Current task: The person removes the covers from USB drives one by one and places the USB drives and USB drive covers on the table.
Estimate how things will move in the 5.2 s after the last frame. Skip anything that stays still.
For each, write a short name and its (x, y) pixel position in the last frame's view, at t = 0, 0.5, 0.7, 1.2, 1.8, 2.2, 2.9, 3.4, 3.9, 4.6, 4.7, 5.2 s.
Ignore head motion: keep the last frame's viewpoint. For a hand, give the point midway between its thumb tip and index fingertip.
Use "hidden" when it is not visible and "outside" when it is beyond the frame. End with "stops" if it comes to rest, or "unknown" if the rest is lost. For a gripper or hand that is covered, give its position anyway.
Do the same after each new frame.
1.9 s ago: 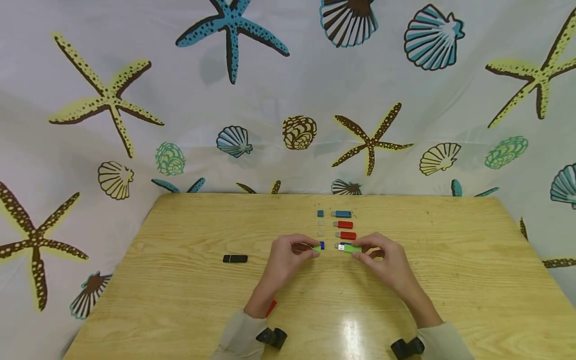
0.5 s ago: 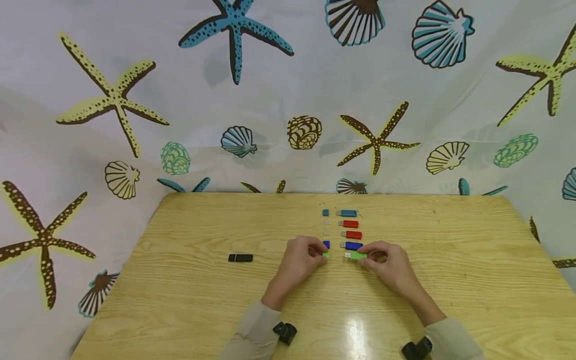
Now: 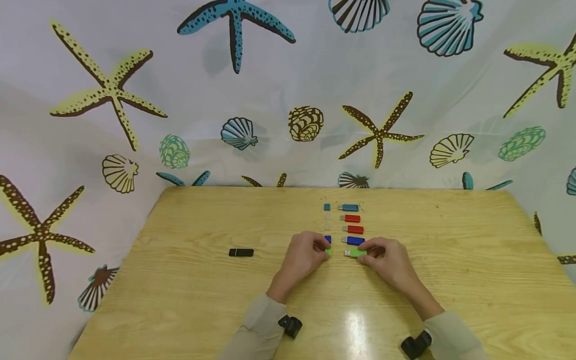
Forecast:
red USB drive: (270, 310) (270, 310) (270, 310) (270, 310) (270, 310) (270, 310) (270, 310) (267, 310) (267, 309) (275, 309) (278, 309) (291, 300)
red USB cover: (278, 299) (278, 299) (278, 299) (278, 299) (278, 299) (278, 299) (278, 299) (276, 298) (278, 301) (288, 302) (291, 300) (303, 292)
left hand: (311, 245) (312, 246) (312, 245) (310, 242) (296, 250) (286, 257) (268, 285) (259, 293) (256, 296) (264, 295) (266, 293) (277, 286)
right hand: (336, 247) (337, 247) (337, 247) (339, 243) (333, 240) (330, 242) (321, 249) (305, 261) (294, 268) (278, 280) (277, 281) (282, 282)

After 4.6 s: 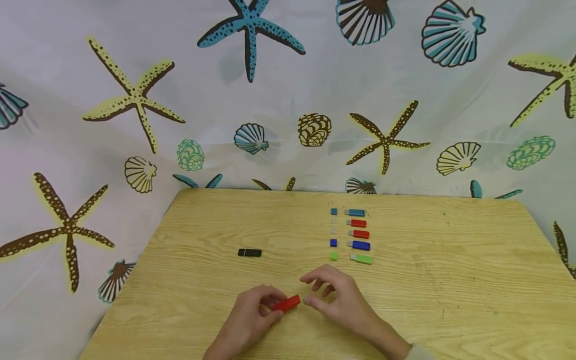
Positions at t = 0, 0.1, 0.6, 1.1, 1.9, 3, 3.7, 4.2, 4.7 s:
red USB drive: (283, 306) (285, 305) (298, 297) (313, 290) (338, 289) (350, 280) stops
red USB cover: (295, 300) (298, 298) (309, 291) (322, 284) (338, 275) (339, 272) (336, 276) stops
left hand: (272, 294) (274, 292) (285, 285) (296, 280) (316, 270) (322, 261) stops
right hand: (285, 279) (284, 280) (289, 281) (303, 273) (320, 266) (327, 264) stops

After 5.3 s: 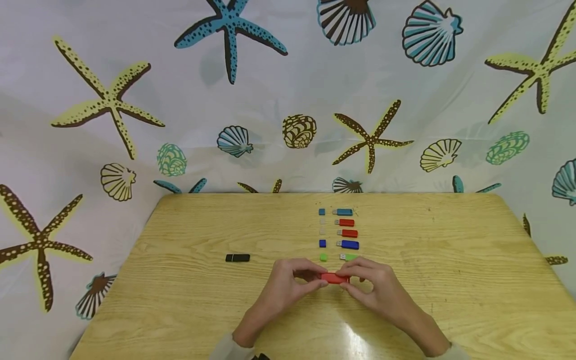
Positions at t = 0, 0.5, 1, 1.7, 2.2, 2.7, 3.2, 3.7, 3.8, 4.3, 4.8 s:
red USB drive: (339, 279) (338, 280) (337, 280) (348, 269) (351, 266) (350, 270) stops
red USB cover: (325, 277) (323, 278) (322, 279) (312, 268) (317, 268) (319, 268) (322, 269) stops
left hand: (309, 267) (307, 269) (305, 268) (298, 258) (302, 259) (304, 260) (305, 261) (307, 261) (307, 260) (305, 260) (293, 253)
right hand: (319, 271) (318, 271) (320, 270) (330, 263) (333, 259) (331, 261) (332, 263) (332, 264) (332, 264) (334, 262) (331, 257)

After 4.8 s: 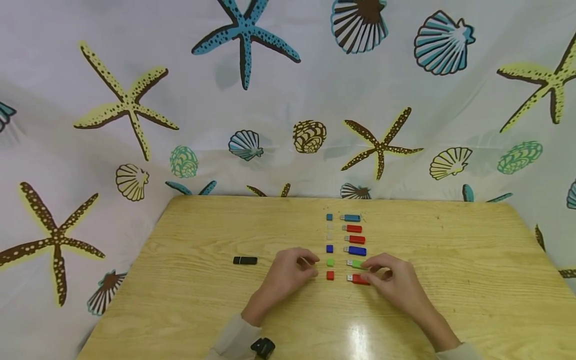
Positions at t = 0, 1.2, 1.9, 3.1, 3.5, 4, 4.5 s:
black USB drive: (248, 261) (248, 261) (249, 263) (260, 269) (269, 274) (277, 280) (279, 283)
black USB cover: (237, 260) hidden (237, 263) (247, 270) (255, 277) (262, 283) (266, 286)
left hand: (301, 257) (263, 246) (242, 250) (242, 261) (250, 267) (257, 272) (259, 274)
right hand: (339, 262) (318, 261) (304, 266) (284, 266) (275, 268) (267, 271) (267, 271)

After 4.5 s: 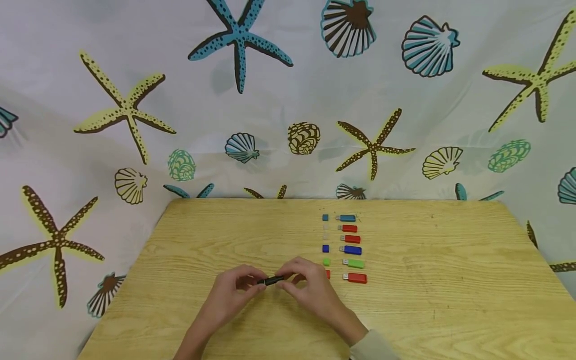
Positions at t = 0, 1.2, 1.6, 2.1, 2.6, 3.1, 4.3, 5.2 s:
black USB drive: (274, 280) (298, 281) (310, 282) (326, 286) (337, 290) (340, 294) (360, 295) (358, 291)
black USB cover: (261, 283) (286, 281) (296, 282) (311, 286) (322, 289) (326, 292) (314, 286) (325, 288)
left hand: (255, 272) (276, 271) (285, 272) (298, 275) (308, 279) (311, 281) (301, 275) (308, 278)
right hand: (262, 269) (285, 268) (294, 274) (307, 278) (318, 281) (322, 283) (342, 284) (337, 281)

